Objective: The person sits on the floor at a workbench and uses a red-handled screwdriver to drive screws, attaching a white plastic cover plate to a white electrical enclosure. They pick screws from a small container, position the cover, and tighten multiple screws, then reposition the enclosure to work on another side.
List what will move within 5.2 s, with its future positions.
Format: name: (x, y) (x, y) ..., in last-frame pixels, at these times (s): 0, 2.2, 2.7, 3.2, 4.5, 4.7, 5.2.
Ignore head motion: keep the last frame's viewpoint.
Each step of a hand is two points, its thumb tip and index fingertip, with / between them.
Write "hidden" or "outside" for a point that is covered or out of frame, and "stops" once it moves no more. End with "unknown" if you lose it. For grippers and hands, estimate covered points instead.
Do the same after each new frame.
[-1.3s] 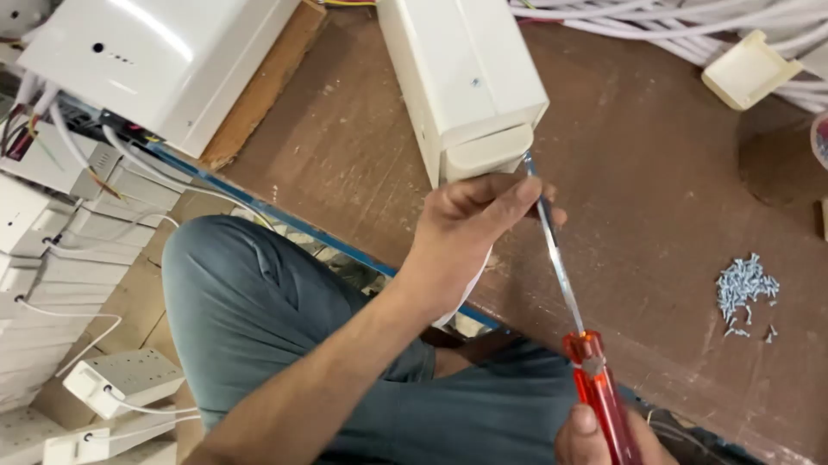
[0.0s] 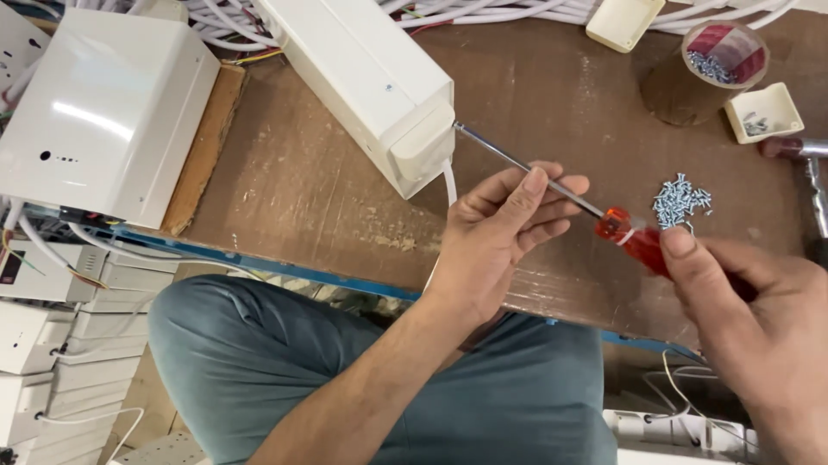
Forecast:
red-handled screwdriver: (608, 222) (553, 250) (552, 243) (563, 251) (567, 258) (575, 252) (557, 258)
left hand: (529, 177)/(557, 174) (482, 172)/(509, 169) (477, 170)/(505, 165) (489, 173)/(514, 169) (486, 173)/(512, 179) (487, 168)/(516, 173) (481, 168)/(509, 175)

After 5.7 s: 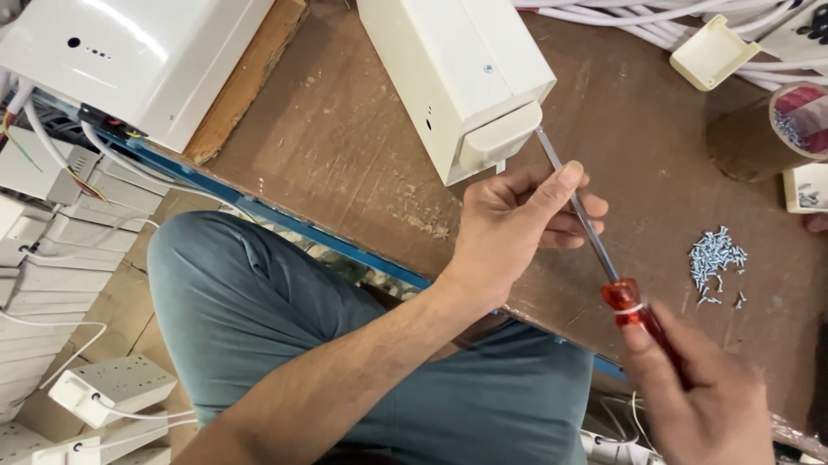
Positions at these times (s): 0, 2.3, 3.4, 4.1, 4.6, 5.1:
red-handled screwdriver: (617, 283) (606, 293) (731, 365) (784, 297) (780, 294) (754, 308)
left hand: (568, 171)/(584, 185) (547, 151)/(563, 168) (607, 278)/(620, 277) (574, 281)/(584, 283) (570, 281)/(581, 287) (566, 293)/(583, 284)
right hand: (633, 336)/(644, 302) (673, 344)/(612, 361) (671, 364)/(677, 379) (755, 304)/(776, 310) (754, 302)/(779, 311) (684, 315)/(690, 306)

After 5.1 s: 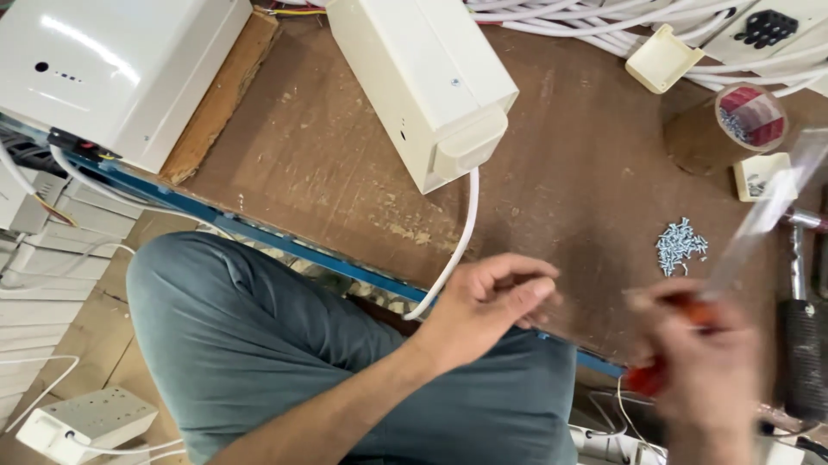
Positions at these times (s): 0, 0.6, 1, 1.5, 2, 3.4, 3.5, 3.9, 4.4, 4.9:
red-handled screwdriver: (709, 291) (525, 292) (514, 341) (516, 339) (511, 339) (514, 294) (521, 290) (542, 278) (528, 281) (523, 297)
white electrical enclosure: (420, 75) (420, 75) (420, 75) (420, 75) (420, 75) (398, 63) (401, 60) (408, 65) (401, 68) (421, 73)
white plastic cover plate: (470, 142) (470, 142) (470, 142) (470, 142) (470, 142) (447, 145) (450, 144) (457, 150) (450, 150) (471, 143)
small silver screw: hidden hidden (450, 204) (448, 203) (456, 201) (413, 181) (415, 179) (422, 181) (412, 181) (428, 182)
left hand: (537, 288)/(553, 279) (466, 243)/(480, 247) (437, 196)/(448, 202) (433, 196)/(446, 202) (441, 199)/(459, 202) (431, 140)/(447, 147) (431, 139)/(450, 146) (435, 145)/(457, 152) (424, 144)/(445, 148) (451, 167)/(464, 166)
right hand: (648, 302)/(654, 293) (510, 321)/(524, 274) (508, 373)/(517, 321) (520, 373)/(525, 333) (535, 352)/(519, 340) (543, 321)/(559, 290) (550, 318)/(568, 288) (578, 306)/(596, 275) (569, 309)/(582, 276) (557, 319)/(574, 290)

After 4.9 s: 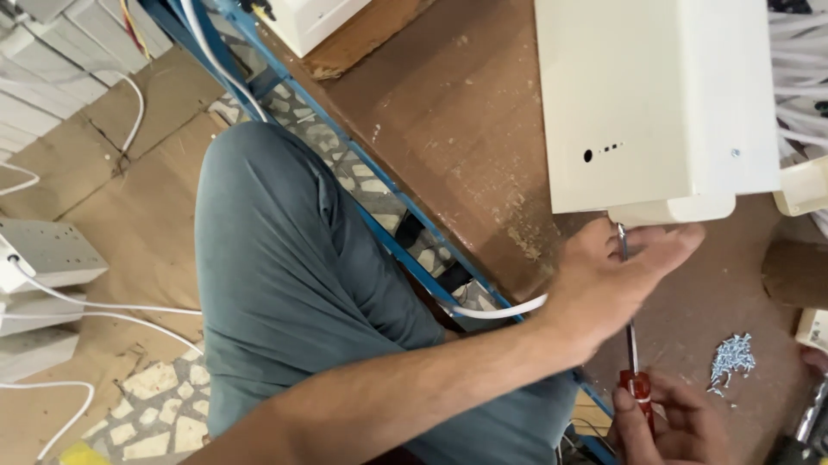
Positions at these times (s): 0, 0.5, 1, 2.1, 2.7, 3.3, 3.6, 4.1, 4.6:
red-handled screwdriver: (634, 373) (639, 374) (627, 378) (617, 382) (605, 377) (601, 377) (603, 379) (604, 377) (599, 373)
small silver screw: (620, 227) (601, 213) (565, 214) (562, 218) (549, 217) (546, 216) (561, 219) (561, 216) (556, 214)
left hand: (690, 239)/(657, 227) (654, 262)/(668, 276) (663, 265)/(666, 283) (653, 264)/(655, 279) (655, 262)/(654, 281) (651, 256)/(649, 275) (647, 253)/(650, 271) (649, 252)/(650, 270) (647, 248)/(647, 265)
right hand: (628, 394)/(653, 375) (616, 427)/(623, 382) (599, 439)/(569, 429) (589, 446)/(562, 436) (604, 423)/(572, 443) (578, 427)/(551, 434) (594, 416)/(565, 454) (566, 430)/(570, 421) (577, 432)/(553, 426)

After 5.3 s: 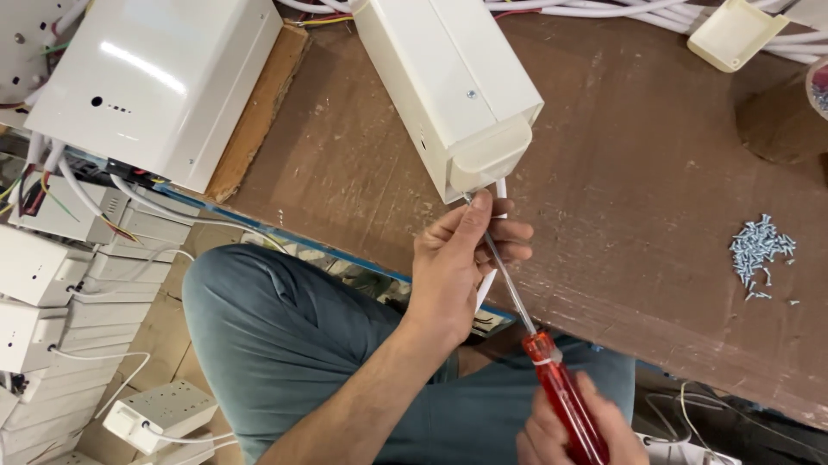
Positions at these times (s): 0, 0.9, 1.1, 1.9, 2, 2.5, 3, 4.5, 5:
red-handled screwdriver: (534, 336) (509, 335) (519, 333) (506, 341) (501, 344) (509, 339) (513, 340) (513, 361) (515, 337)
small silver screw: (466, 196) (465, 191) (465, 189) (459, 194) (456, 196) (457, 192) (460, 193) (466, 211) (459, 213)
left hand: (476, 200)/(507, 211) (459, 197)/(491, 207) (462, 197)/(494, 207) (456, 202)/(486, 209) (454, 204)/(485, 210) (454, 215)/(491, 226) (448, 213)/(484, 229) unknown

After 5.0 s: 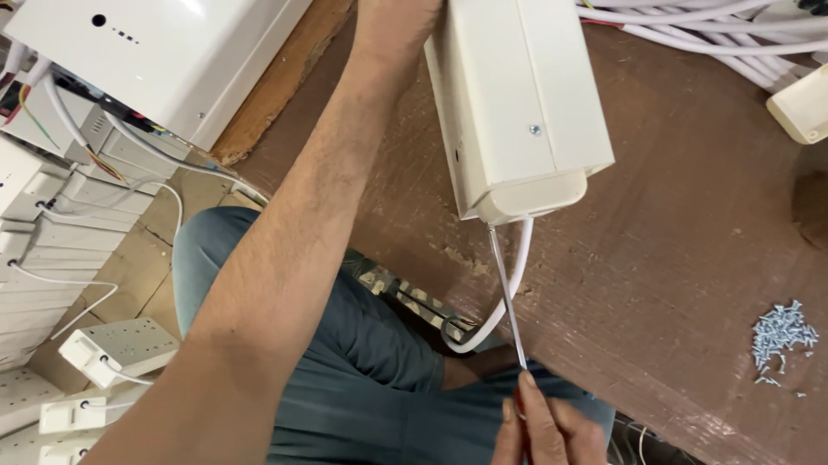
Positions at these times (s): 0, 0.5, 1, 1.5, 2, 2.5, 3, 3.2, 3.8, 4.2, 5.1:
red-handled screwdriver: (524, 369) (522, 388) (518, 382) (518, 387) (526, 389) (533, 391) (525, 382) (529, 383) (610, 406) (628, 397) (623, 391)
right hand: (507, 403)/(530, 379) (545, 426)/(510, 373) (508, 407)/(545, 385) (531, 420)/(515, 396) (511, 419)/(550, 396) (522, 411)/(564, 407) (538, 414)/(538, 394) (537, 427)/(536, 395) (605, 439)/(626, 406) (606, 420)/(654, 400) (603, 431)/(656, 418)

